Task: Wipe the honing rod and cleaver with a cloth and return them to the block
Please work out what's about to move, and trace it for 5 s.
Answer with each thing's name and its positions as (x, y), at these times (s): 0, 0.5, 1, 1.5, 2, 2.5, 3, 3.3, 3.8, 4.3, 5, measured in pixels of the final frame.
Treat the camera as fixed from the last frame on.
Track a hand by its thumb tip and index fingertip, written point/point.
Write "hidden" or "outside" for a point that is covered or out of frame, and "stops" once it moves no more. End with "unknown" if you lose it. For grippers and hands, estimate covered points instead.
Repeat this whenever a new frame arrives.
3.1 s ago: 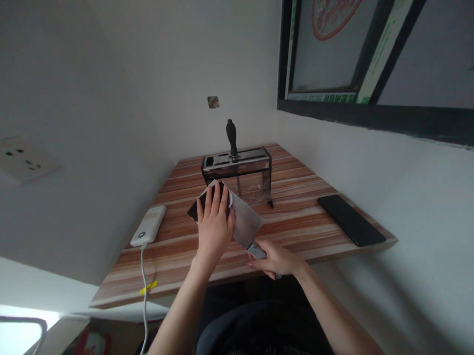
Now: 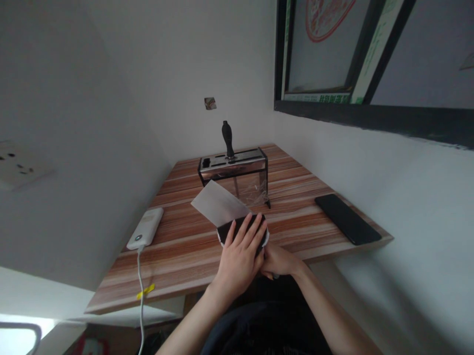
black and white cloth: (242, 232) (221, 211) (201, 195) (210, 202) (240, 229) (233, 221) (204, 196) (205, 198) (230, 218) (239, 228) (209, 200)
left hand: (263, 248)/(267, 223) (239, 219)/(242, 197) (220, 200)/(217, 180) (231, 210)/(227, 188) (261, 240)/(262, 215) (251, 231)/(256, 208) (223, 200)/(221, 179) (223, 202)/(221, 180) (249, 229)/(253, 205) (261, 242)/(264, 217) (228, 206)/(228, 186)
right hand: (259, 268)/(252, 263) (247, 268)/(250, 259) (247, 267)/(250, 260) (246, 268)/(250, 259) (260, 269)/(258, 270) (251, 267)/(249, 261) (246, 266)/(250, 259) (246, 266)/(250, 259) (250, 266)/(249, 259) (261, 268)/(258, 270) (246, 266)/(250, 259)

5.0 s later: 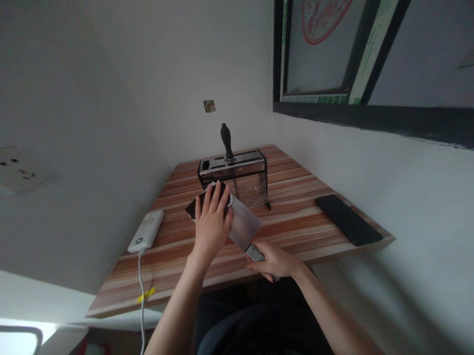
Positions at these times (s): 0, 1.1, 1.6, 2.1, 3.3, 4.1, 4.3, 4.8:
black and white cloth: (209, 202) (240, 230) (242, 232) (221, 212) (240, 229) (220, 209) (208, 201) (208, 202)
left hand: (228, 208)/(228, 187) (262, 243)/(265, 218) (264, 248)/(269, 224) (239, 221)/(243, 199) (260, 242)/(263, 217) (238, 217)/(241, 196) (227, 206)/(228, 186) (228, 208)/(226, 187)
right hand: (247, 268)/(251, 261) (262, 270)/(261, 273) (261, 270)/(255, 268) (247, 268)/(250, 260) (260, 270)/(256, 270) (248, 267)/(251, 259) stops

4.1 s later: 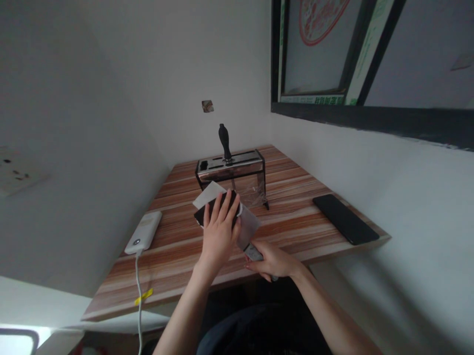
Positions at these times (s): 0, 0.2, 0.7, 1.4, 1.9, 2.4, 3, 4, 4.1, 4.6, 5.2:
steel cleaver: (235, 220) (235, 220) (235, 221) (233, 218) (233, 221) (233, 221) (233, 220) (235, 218) (235, 217) (241, 214) (271, 202)
black and white cloth: (218, 210) (206, 201) (207, 203) (244, 235) (223, 216) (201, 199) (227, 220) (215, 233) (197, 231) (221, 223) (236, 239)
left hand: (236, 217)/(239, 197) (225, 207)/(226, 187) (226, 208)/(225, 187) (262, 251)/(270, 228) (241, 224)/(246, 202) (220, 202)/(219, 180) (245, 228)/(249, 206) (199, 232)/(209, 223) (183, 232)/(189, 221) (218, 232)/(223, 219) (243, 246)/(249, 232)
right hand: (246, 268)/(249, 260) (245, 268)/(249, 261) (245, 268)/(249, 261) (259, 270)/(258, 269) (246, 269)/(249, 261) (245, 270)/(250, 262) (247, 269)/(245, 260) (246, 269)/(249, 261) (245, 269)/(250, 261) (251, 266)/(251, 258) (266, 238)/(262, 241)

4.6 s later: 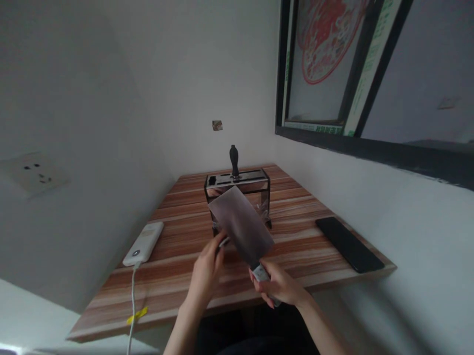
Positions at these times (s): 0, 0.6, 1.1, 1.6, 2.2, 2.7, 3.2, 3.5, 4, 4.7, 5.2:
steel cleaver: (245, 232) (277, 221) (314, 147) (283, 129) (270, 136) (265, 141) (260, 146) (255, 148) (254, 153) (249, 184) (248, 192)
black and white cloth: (223, 240) (236, 258) (244, 260) stops
left hand: (221, 248)/(227, 235) (245, 266)/(251, 251) (254, 271)/(259, 245) (213, 212)/(201, 198) (217, 220)/(211, 205) (218, 222)/(214, 208) (221, 226)/(215, 210) stops
right hand: (255, 288)/(253, 279) (270, 258)/(265, 262) (314, 183)/(324, 194) (308, 141)/(320, 134) (299, 130)/(301, 119) unknown

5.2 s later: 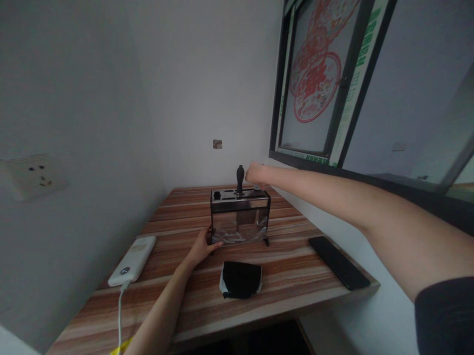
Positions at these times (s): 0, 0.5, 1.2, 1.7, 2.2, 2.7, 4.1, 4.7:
steel cleaver: (249, 208) (249, 208) (249, 207) (250, 208) (250, 208) (251, 210) (272, 203) (283, 206)
clear knife block with black frame: (240, 217) (240, 217) (240, 217) (240, 217) (239, 218) (239, 217) (262, 211) (275, 213)
black-handled honing rod: (240, 188) (240, 188) (240, 188) (240, 188) (240, 188) (240, 188) (260, 181) (274, 185)
left hand: (221, 242)/(214, 226) (221, 242)/(215, 226) (220, 241)/(214, 228) (217, 235)/(210, 218) (214, 221)/(211, 203) (217, 221)/(219, 204) (242, 213)/(238, 199) (254, 215)/(251, 200)
right hand: (260, 189)/(255, 187) (252, 192)/(248, 189) (259, 184)/(255, 177) (269, 175)/(268, 174) (272, 217)/(263, 200) (268, 215)/(258, 200) (289, 207)/(279, 195) (302, 211)/(292, 199)

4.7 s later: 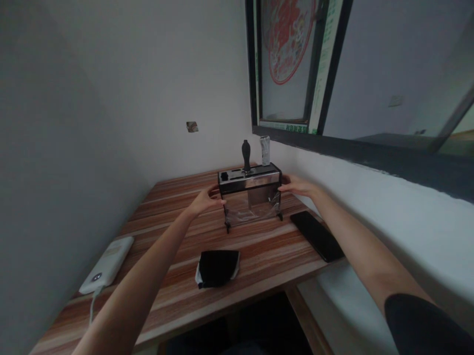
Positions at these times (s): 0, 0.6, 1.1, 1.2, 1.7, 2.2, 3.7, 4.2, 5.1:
black and white cloth: (218, 267) (218, 267) (218, 267) (218, 267) (218, 267) (216, 268) (265, 244) (260, 246) (260, 246)
left hand: (226, 202)/(225, 185) (225, 201)/(223, 184) (225, 201)/(223, 183) (226, 202)/(222, 183) (196, 211)/(198, 209) (204, 257)/(208, 254) (250, 242)/(255, 234) (213, 237)/(217, 240) (209, 246)/(213, 247)
right hand: (278, 190)/(268, 178) (276, 190)/(267, 178) (276, 190)/(268, 179) (276, 191)/(268, 180) (268, 210)/(266, 207) (232, 262)/(235, 255) (276, 232)/(273, 229) (221, 243)/(221, 247) (201, 236)/(210, 252)

